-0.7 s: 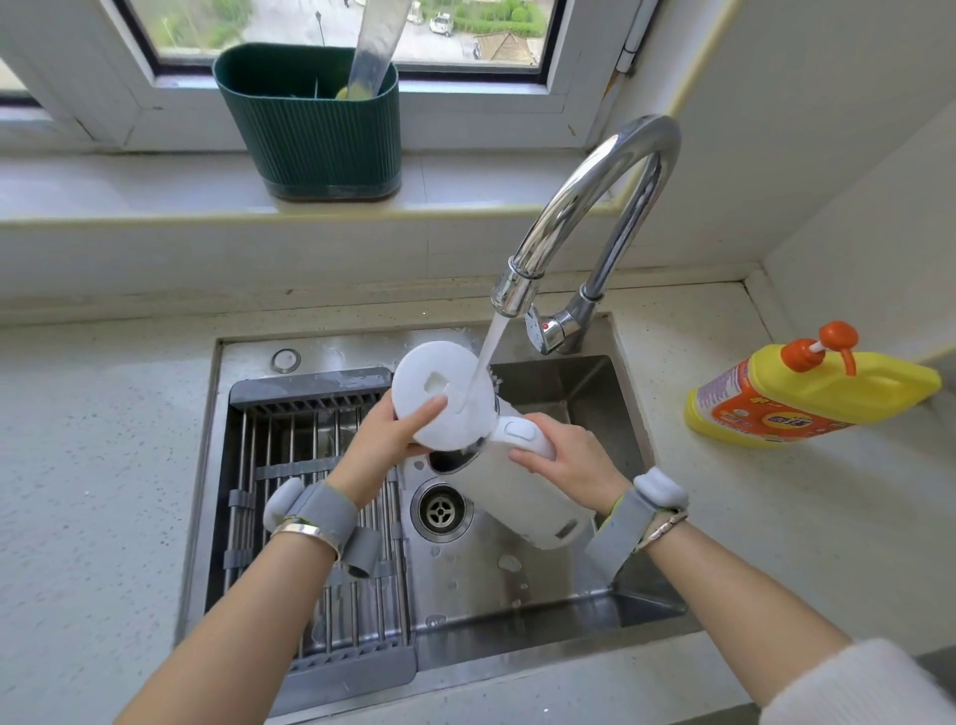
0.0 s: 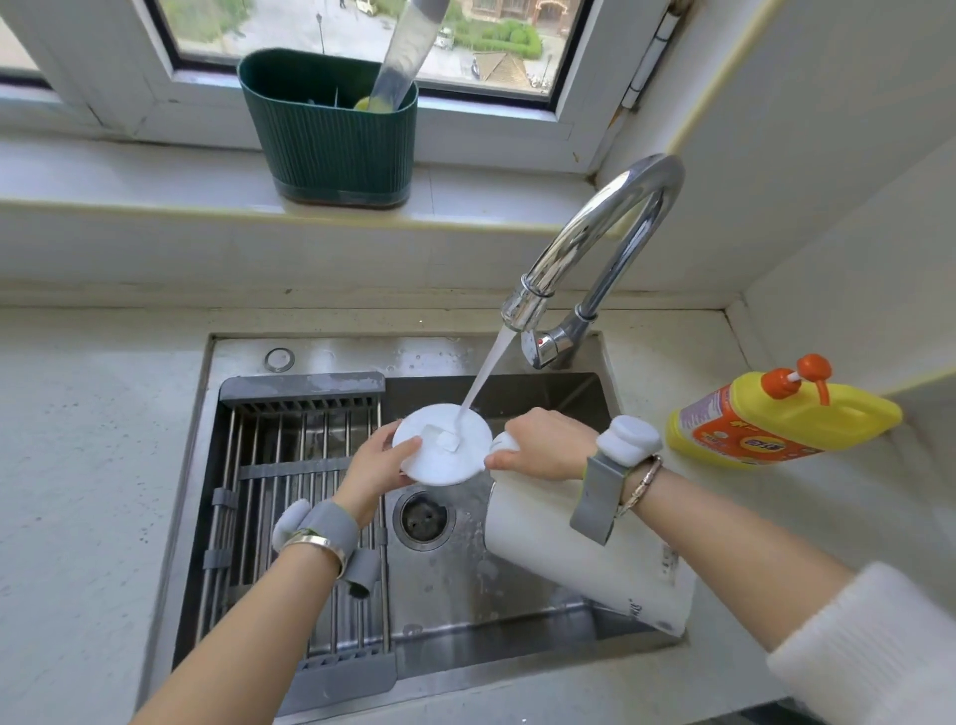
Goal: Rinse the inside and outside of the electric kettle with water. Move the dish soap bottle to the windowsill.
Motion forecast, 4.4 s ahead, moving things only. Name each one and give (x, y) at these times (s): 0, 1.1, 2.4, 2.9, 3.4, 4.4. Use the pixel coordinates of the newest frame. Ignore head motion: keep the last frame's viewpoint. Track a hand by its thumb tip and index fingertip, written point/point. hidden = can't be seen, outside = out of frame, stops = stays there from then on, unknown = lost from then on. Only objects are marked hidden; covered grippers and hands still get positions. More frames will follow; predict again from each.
white electric kettle: (568, 531) (441, 474) (292, 458) stops
yellow dish soap bottle with orange pump: (777, 419) (777, 419) (777, 419) (777, 419) (777, 419) (758, 426)
left hand: (417, 437)/(412, 423) (306, 408)/(333, 399) (387, 406)/(395, 379) (473, 397)/(487, 395) (518, 406)/(534, 403) (785, 446)/(750, 380)
right hand: (482, 456)/(513, 452) (414, 367)/(438, 381) (496, 428)/(489, 434) (529, 312)/(542, 329) (615, 390)/(609, 379) (829, 405)/(829, 396)

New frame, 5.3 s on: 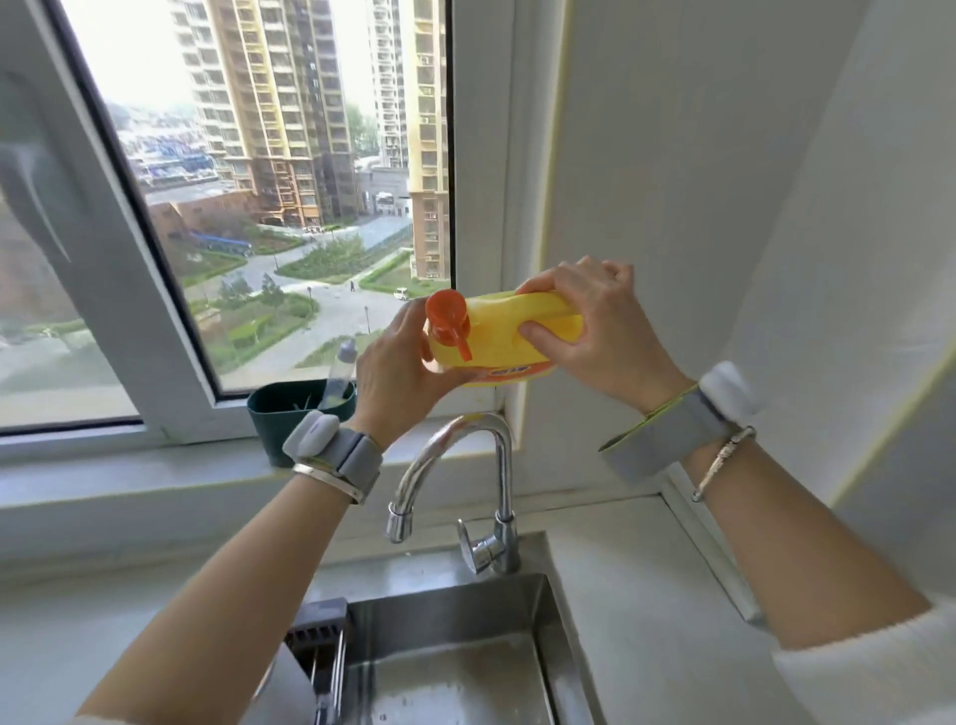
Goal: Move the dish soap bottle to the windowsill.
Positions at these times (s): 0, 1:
yellow dish soap bottle with orange pump: (500, 338) (450, 383)
left hand: (492, 365)/(445, 304) (411, 385)/(407, 360)
right hand: (521, 320)/(515, 293) (457, 346)/(461, 324)

